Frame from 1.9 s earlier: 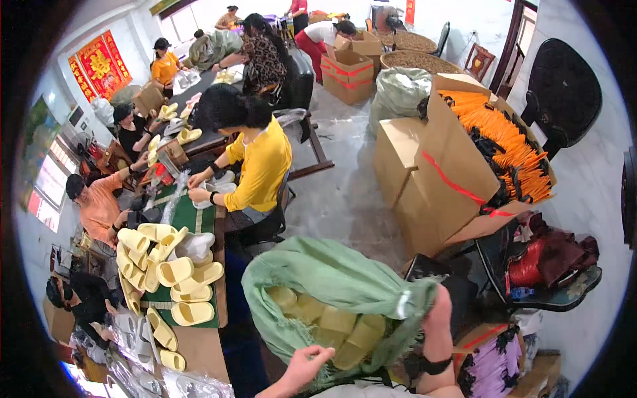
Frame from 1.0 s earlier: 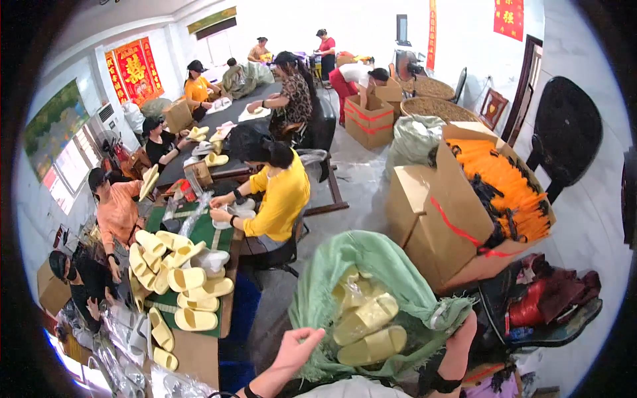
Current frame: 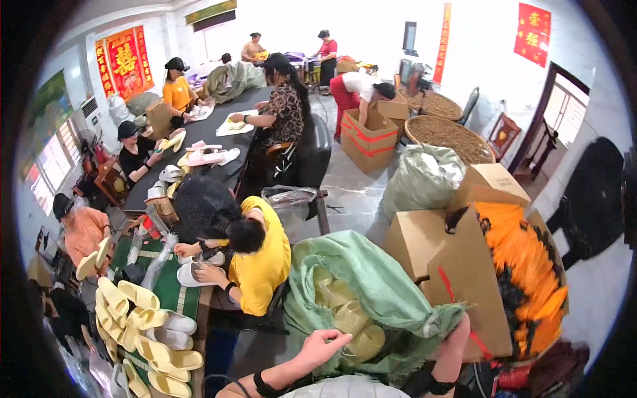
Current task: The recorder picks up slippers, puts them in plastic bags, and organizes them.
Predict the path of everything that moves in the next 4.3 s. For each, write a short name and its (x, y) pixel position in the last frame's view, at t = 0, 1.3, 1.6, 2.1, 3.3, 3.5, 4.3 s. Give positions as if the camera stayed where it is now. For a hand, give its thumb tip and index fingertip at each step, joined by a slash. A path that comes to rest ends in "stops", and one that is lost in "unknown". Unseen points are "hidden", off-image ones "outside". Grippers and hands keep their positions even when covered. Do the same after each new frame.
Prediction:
large green sack of slippers: (358, 303) (339, 229) (335, 236) stops
left hand: (348, 336)/(344, 344) (355, 231)/(345, 230) (351, 246)/(336, 244) (351, 279)/(338, 282) (329, 385)/(321, 392) outside outside
right hand: (460, 309)/(450, 308) (359, 230)/(353, 216) (357, 230)/(351, 214) (347, 255)/(333, 252) (309, 301)/(297, 298) (283, 351)/(272, 348) outside

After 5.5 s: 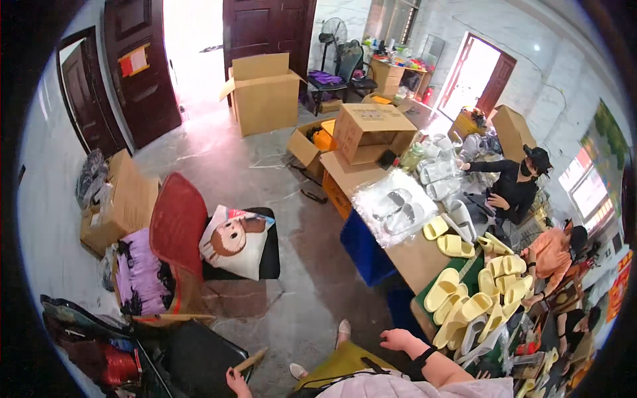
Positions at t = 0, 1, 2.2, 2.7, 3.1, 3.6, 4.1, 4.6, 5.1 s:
left hand: (237, 366)/(234, 364) (270, 257)/(263, 258) (289, 123)/(287, 123) (278, 98)/(277, 99) (268, 90)/(266, 92) (287, 72)/(289, 73) (319, 64)/(322, 66) (361, 67)/(364, 70) (383, 71)/(385, 74)
right hand: (382, 344)/(384, 337) (383, 268)/(386, 265) (313, 128)/(314, 130) (321, 97)/(323, 98) (314, 101)/(318, 103) (311, 88)/(314, 92) (340, 86)/(344, 90) (370, 92)/(372, 96) (405, 113)/(407, 117)

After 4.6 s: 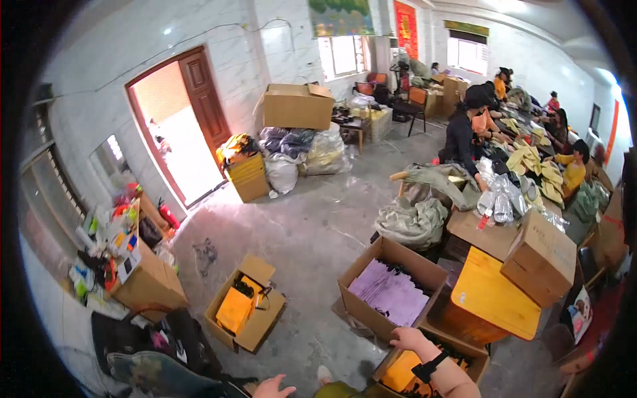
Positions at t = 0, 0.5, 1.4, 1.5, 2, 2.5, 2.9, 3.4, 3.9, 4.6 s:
frayed gray-green woven sack: (410, 221) (410, 221) (396, 191) (377, 187) (336, 272) (394, 394) outside outside (552, 395) (583, 340)
left hand: (294, 389)/(283, 377) (276, 319)/(271, 311) (298, 275)/(299, 273) (305, 258)/(308, 261) (323, 227)/(336, 234) (376, 364)/(392, 371) outside unknown
right hand: (391, 343)/(394, 335) (400, 261)/(406, 257) (367, 206)/(363, 202) (359, 206)/(352, 202) (347, 330)/(349, 336) outside outside unknown

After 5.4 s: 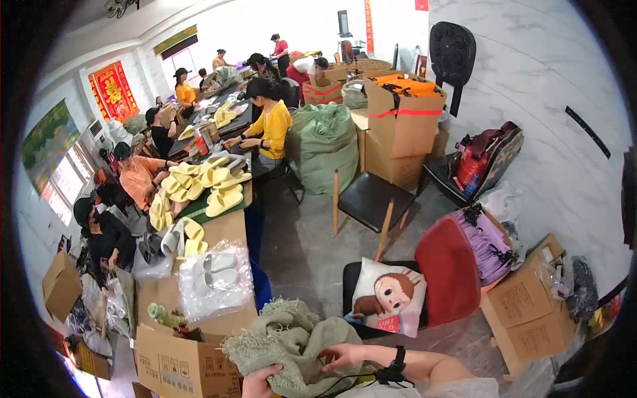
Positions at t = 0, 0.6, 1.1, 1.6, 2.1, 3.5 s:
frayed gray-green woven sack: (294, 348) (259, 272) (281, 204) (262, 164) (255, 159) (265, 162)
left hand: (276, 364)/(278, 353) (262, 290)/(261, 275) (270, 202)/(269, 200) (209, 178)/(205, 175) (237, 155)/(239, 142) (221, 211)/(220, 206)
right hand: (325, 369)/(318, 357) (298, 261)/(296, 249) (307, 188)/(302, 188) (317, 125)/(317, 122) (269, 159)/(262, 151) (279, 109)/(275, 103)

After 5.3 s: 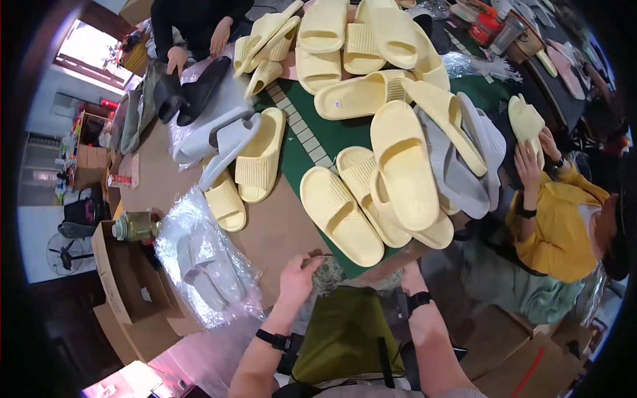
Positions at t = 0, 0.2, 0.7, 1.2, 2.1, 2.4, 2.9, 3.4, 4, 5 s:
frayed gray-green woven sack: (348, 279) (345, 278) (341, 275) (352, 274) (365, 284) (365, 294) (367, 306) (378, 308) (373, 309) (367, 309)
black chair with wooden posts: (421, 368) (421, 368) (421, 368) (421, 368) (421, 368) (421, 368) (421, 368) (421, 366) (421, 346) (424, 342)
left hand: (311, 272)/(322, 263) (304, 262)/(314, 251) (305, 249)/(308, 236) (343, 315)/(350, 302) (353, 298)/(354, 287) (361, 348)/(358, 336) (369, 347)/(372, 326) (338, 331)/(344, 308) (339, 344)/(346, 319) (349, 339)/(356, 311)
right hand: (401, 259)/(400, 247) (401, 254)/(396, 249) (410, 243)/(405, 241) (379, 274)/(378, 273) (426, 344)/(437, 323) (388, 344)/(413, 339) (396, 371)/(403, 359) (428, 362)/(427, 361) (458, 331)/(459, 327) (373, 362)/(370, 365)

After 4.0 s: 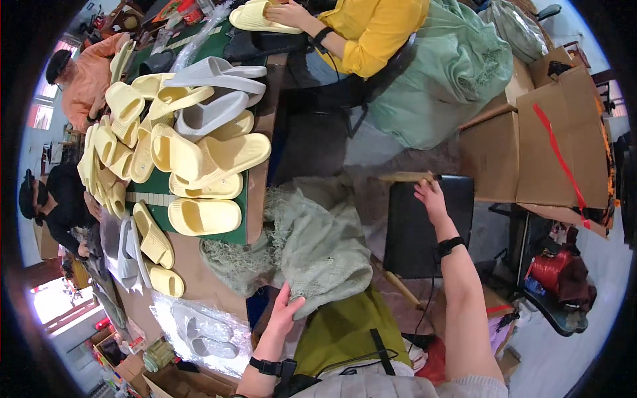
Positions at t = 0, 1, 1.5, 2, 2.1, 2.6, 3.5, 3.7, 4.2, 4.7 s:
frayed gray-green woven sack: (304, 247) (293, 252) (272, 258) (312, 256) (322, 253) (329, 244) (348, 245) (343, 255) (350, 216) (346, 224)
black chair with wooden posts: (428, 227) (422, 222) (435, 240) stops
left hand: (306, 299)/(297, 275) (305, 289)/(293, 261) (334, 309)/(334, 279) (342, 330)/(323, 299) (332, 335)/(327, 320) (369, 349)/(371, 346) (370, 323)/(374, 309) (390, 327)/(397, 309) (417, 317)/(408, 287) (408, 321)/(407, 286)
right hand: (427, 182)/(428, 178) (392, 284)/(395, 287) (375, 254)/(386, 242) (425, 196)/(417, 182) (444, 184)/(436, 169) (435, 205)/(436, 188) (457, 215)/(453, 208) (449, 230)/(445, 229) (415, 139)/(409, 120) (428, 164)/(433, 156)

